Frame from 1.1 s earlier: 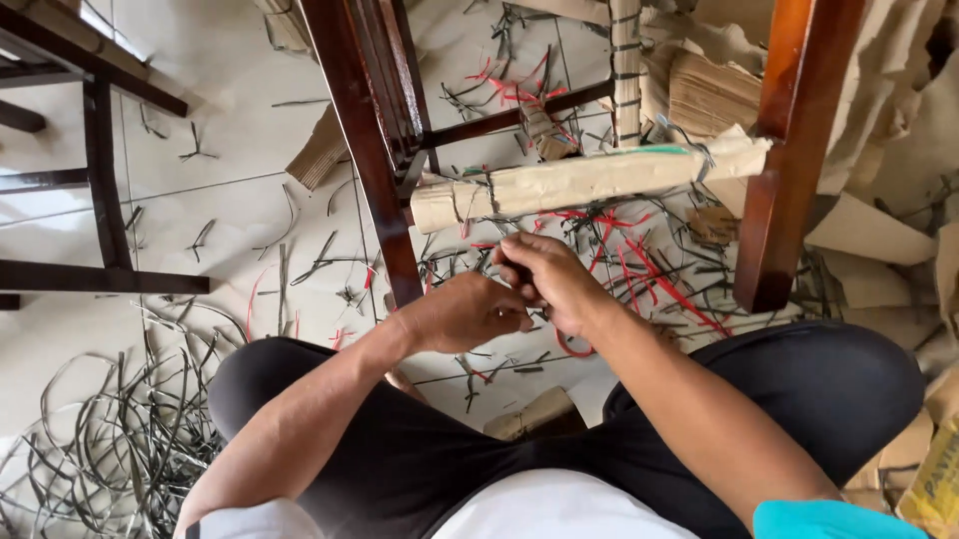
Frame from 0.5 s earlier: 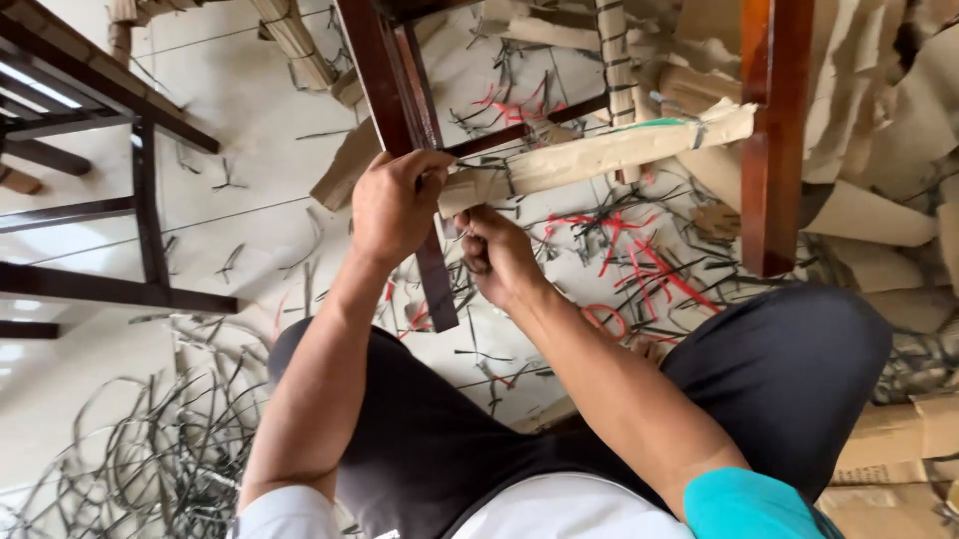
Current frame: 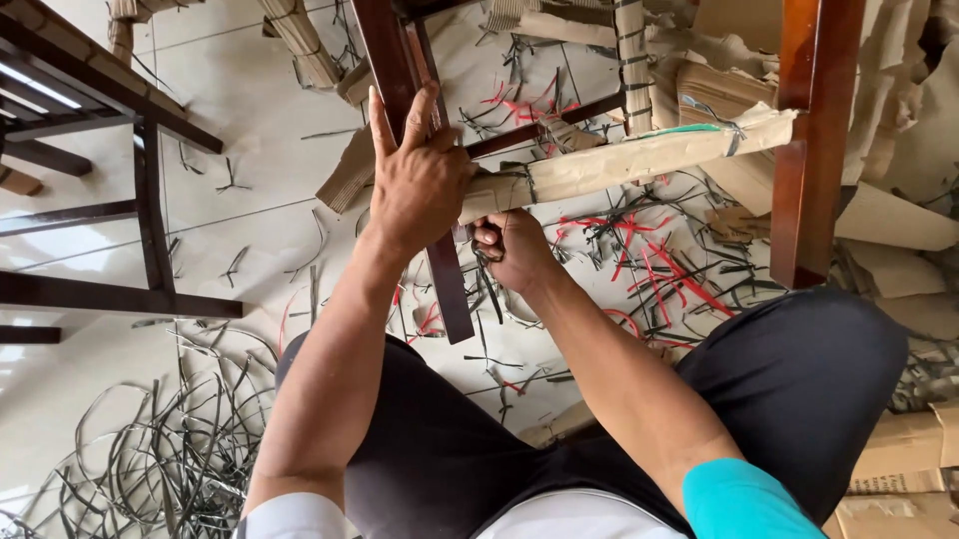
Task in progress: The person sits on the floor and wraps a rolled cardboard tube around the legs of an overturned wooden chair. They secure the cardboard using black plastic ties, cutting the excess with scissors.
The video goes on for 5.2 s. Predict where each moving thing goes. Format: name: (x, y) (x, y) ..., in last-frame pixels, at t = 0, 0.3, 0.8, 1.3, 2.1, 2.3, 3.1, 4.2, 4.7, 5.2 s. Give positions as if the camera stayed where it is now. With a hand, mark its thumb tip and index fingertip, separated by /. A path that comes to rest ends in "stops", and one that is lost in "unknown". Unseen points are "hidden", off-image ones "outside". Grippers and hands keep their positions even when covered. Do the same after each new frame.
black plastic tie: (474, 240) (482, 245) (481, 246) (472, 228) (467, 191) (471, 188) (467, 187) (480, 192) (467, 183) (469, 177)
left hand: (477, 170)/(458, 181) (470, 159)/(471, 143) (473, 169)/(469, 159) (467, 167)/(463, 169) (475, 203)/(475, 212) (486, 205)/(482, 215) (464, 200)/(450, 187) (475, 200)/(476, 203) (462, 216)/(453, 222) (464, 216)/(473, 219)
right hand: (483, 224)/(484, 222) (480, 221)/(488, 225) (478, 208)/(477, 201) (481, 250)/(471, 248) (477, 174)/(482, 186) (481, 170)/(483, 184) (481, 185)/(484, 204) (484, 157)/(483, 182) (485, 140)/(483, 160) (463, 122)/(480, 144)

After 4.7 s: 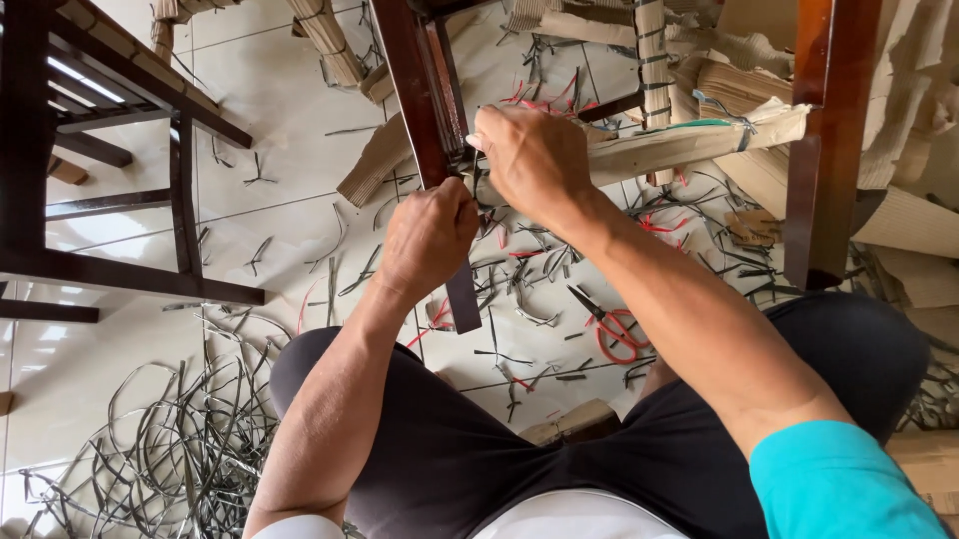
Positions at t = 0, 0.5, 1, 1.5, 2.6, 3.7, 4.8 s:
left hand: (469, 206)/(461, 212) (470, 205)/(480, 209) (475, 195)/(480, 203) (477, 202)/(489, 215) (478, 170)/(466, 149) (472, 166)/(473, 196) (474, 187)/(433, 131)
right hand: (493, 131)/(491, 151) (473, 114)/(489, 136) (463, 115)/(467, 135) (480, 138)/(459, 145) (480, 132)/(506, 149) (474, 151)/(497, 161) (473, 172)/(475, 169)

